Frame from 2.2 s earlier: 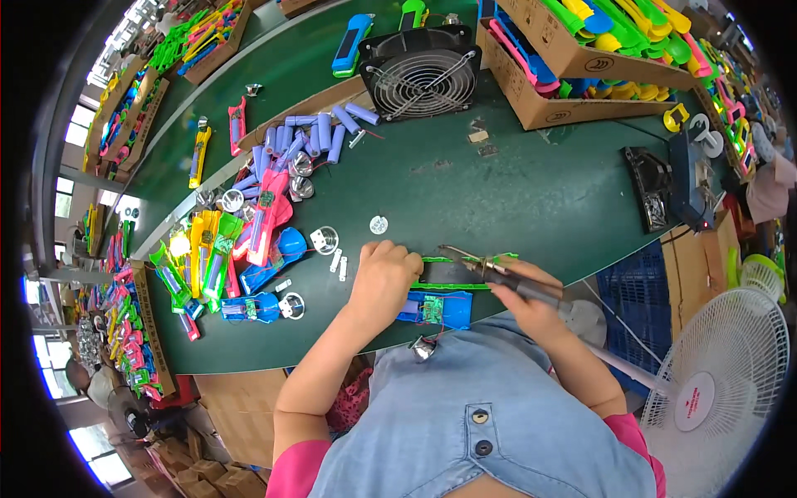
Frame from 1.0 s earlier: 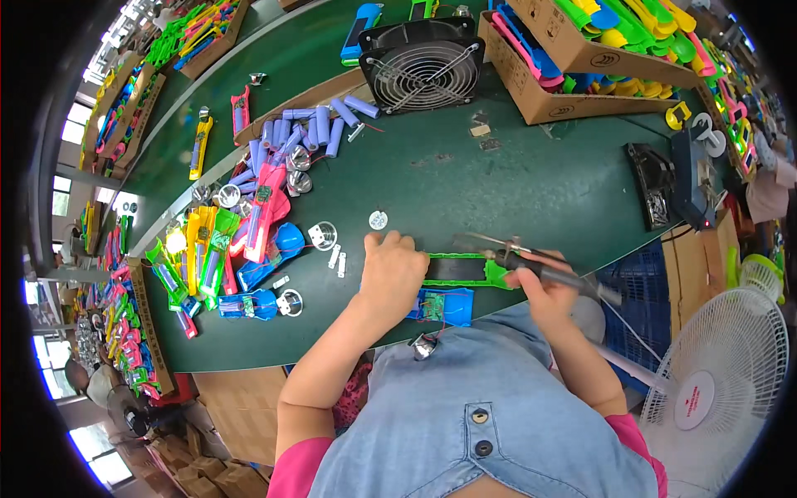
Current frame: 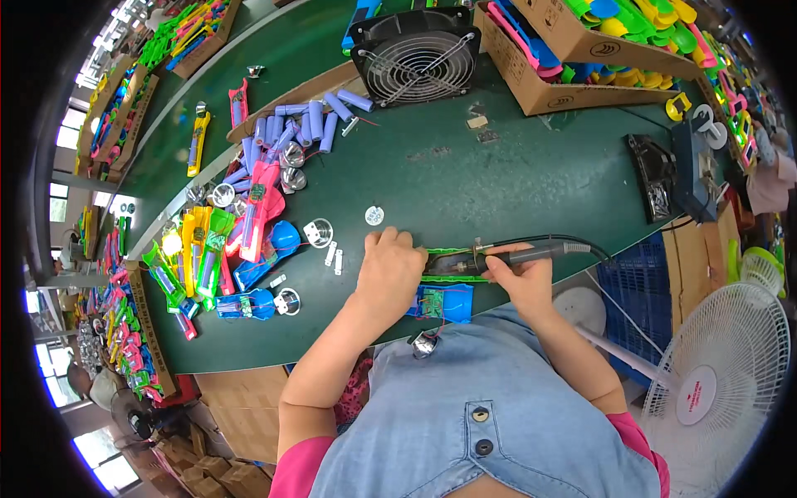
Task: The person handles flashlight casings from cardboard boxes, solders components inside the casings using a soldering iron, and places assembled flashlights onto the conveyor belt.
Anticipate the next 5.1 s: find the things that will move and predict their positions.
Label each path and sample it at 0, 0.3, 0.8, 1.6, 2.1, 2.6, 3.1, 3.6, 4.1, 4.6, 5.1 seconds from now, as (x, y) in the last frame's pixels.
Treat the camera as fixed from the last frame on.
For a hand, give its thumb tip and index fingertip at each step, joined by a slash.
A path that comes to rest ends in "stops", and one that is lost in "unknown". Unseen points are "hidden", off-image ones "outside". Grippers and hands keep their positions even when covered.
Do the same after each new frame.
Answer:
soldering iron: (501, 258) (513, 261) (535, 260) (527, 259) (535, 268) (526, 262) (526, 265) (492, 277) (484, 276) (482, 277) (495, 263)
green flashlight casing with solar panel: (451, 264) (453, 265) (454, 265) (456, 264) (432, 260) (431, 260) (432, 260) (432, 260) (431, 259) (432, 260) (435, 252)
blue flashlight body with battery and circuit board: (426, 303) (426, 303) (426, 303) (413, 300) (415, 295) (417, 296) (417, 296) (417, 296) (417, 296) (417, 296) (426, 286)
left hand: (409, 266)/(413, 266) (411, 266)/(413, 267) (410, 264)/(413, 266) (446, 306)/(458, 290) (438, 268)/(441, 265) (439, 265)/(441, 266) (438, 265)/(440, 265) (437, 266)/(439, 264) (437, 266)/(437, 266) (432, 272)/(434, 267) (390, 315)/(405, 236)
right hand: (488, 260)/(488, 250) (506, 263)/(508, 250) (512, 285)/(526, 250) (505, 284)/(520, 243) (516, 280)/(524, 259) (519, 265)/(521, 252) (519, 271)/(520, 258) (464, 322)/(484, 266) (464, 324)/(478, 264) (463, 326)/(476, 266) (475, 305)/(486, 247)

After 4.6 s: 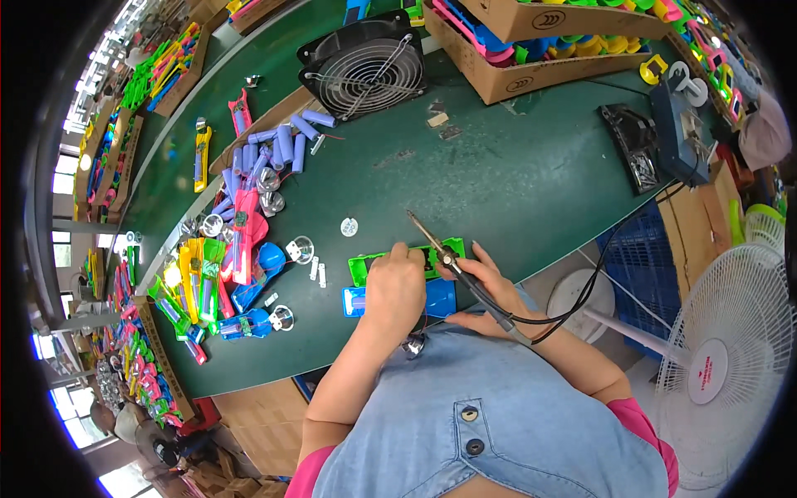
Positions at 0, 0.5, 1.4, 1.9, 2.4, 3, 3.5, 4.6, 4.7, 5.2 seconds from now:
soldering iron: (462, 274) (472, 258) (547, 227) (550, 231) (610, 46) (671, 7) (505, 236) (481, 250) (482, 251) (508, 253)
green flashlight casing with solar panel: (408, 263) (409, 254) (253, 37) (297, 44) stops
blue flashlight body with battery and circuit board: (400, 300) (407, 288) (273, 49) (307, 65) stops
pink flashlight body with battery and circuit board: (240, 113) (240, 113) (240, 113) (257, 109) (346, 175) (394, 291) (403, 297) stops
blue flashlight casing with solar panel: hidden hidden outside outside outside outside (447, 259) (437, 259) stops
left hand: (413, 274)/(414, 269) (378, 321)/(378, 243) (274, 77)/(247, 73) (278, 107)/(254, 112) (329, 215)/(318, 157) (423, 297)/(429, 287) (385, 266)/(388, 256) (396, 258)/(398, 259) stops
right hand: (449, 324)/(453, 263) (457, 302)/(460, 243) (523, 244)/(540, 214) (525, 239)/(540, 214) (578, 26)/outside (654, 6)/outside (496, 239)/(496, 210) (472, 251)/(473, 243) (471, 253)/(472, 243) (492, 261)/(495, 245)

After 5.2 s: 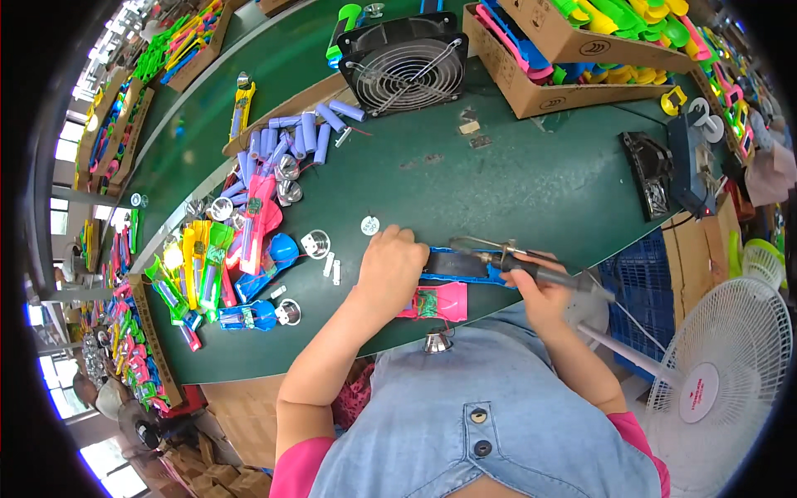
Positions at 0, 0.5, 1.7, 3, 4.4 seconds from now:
soldering iron: (526, 266) (529, 264) (535, 256) (507, 281) (540, 257)
pink flashlight body with battery and circuit board: (421, 301) (421, 301) (413, 300) (411, 299) (427, 276)
blue flashlight casing with solar panel: (456, 265) (457, 266) (423, 266) (422, 263) (425, 259)
left hand: (415, 260)/(415, 260) (414, 261)/(415, 263) (432, 270)/(434, 267) (431, 266)/(433, 265) (397, 301)/(384, 263)
right hand: (510, 273)/(513, 257) (506, 289)/(522, 249) (517, 267)/(521, 241) (488, 300)/(497, 262) (505, 290)/(529, 245)

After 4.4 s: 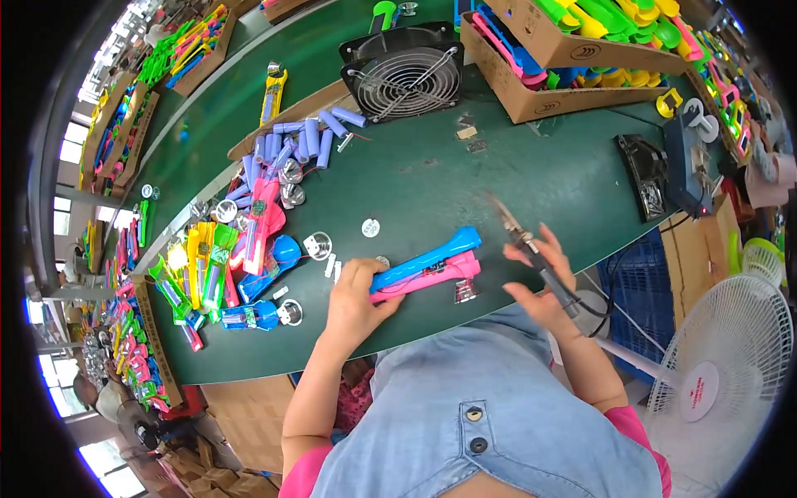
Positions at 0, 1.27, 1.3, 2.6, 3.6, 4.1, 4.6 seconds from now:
soldering iron: (536, 256) (556, 241) (554, 241) (624, 4) (475, 250) (485, 264) (478, 241)
pink flashlight body with battery and circuit board: (426, 278) (337, 60) stops
blue flashlight casing with solar panel: (423, 260) (332, 47) stops
yellow flashlight body with battery and circuit board: (273, 97) (273, 97) (273, 97) (405, 287) (413, 294) stops
green flashlight casing with solar panel: hidden hidden hidden outside (432, 248) (434, 259) (436, 259)
green flashlight casing with solar panel: hidden hidden hidden outside (530, 192) stops
left hand: (396, 302)/(384, 264) (328, 69)/(305, 76) (328, 66)/(305, 76) (426, 298)/(432, 287) (387, 276)/(389, 270) (390, 264)/(389, 262) (391, 265)/(388, 265)
right hand: (502, 289)/(524, 244) (536, 255)/(555, 232) (536, 256)/(555, 232) (591, 7)/outside (490, 262)/(471, 249) (467, 287)/(457, 267) (462, 246)/(460, 240)

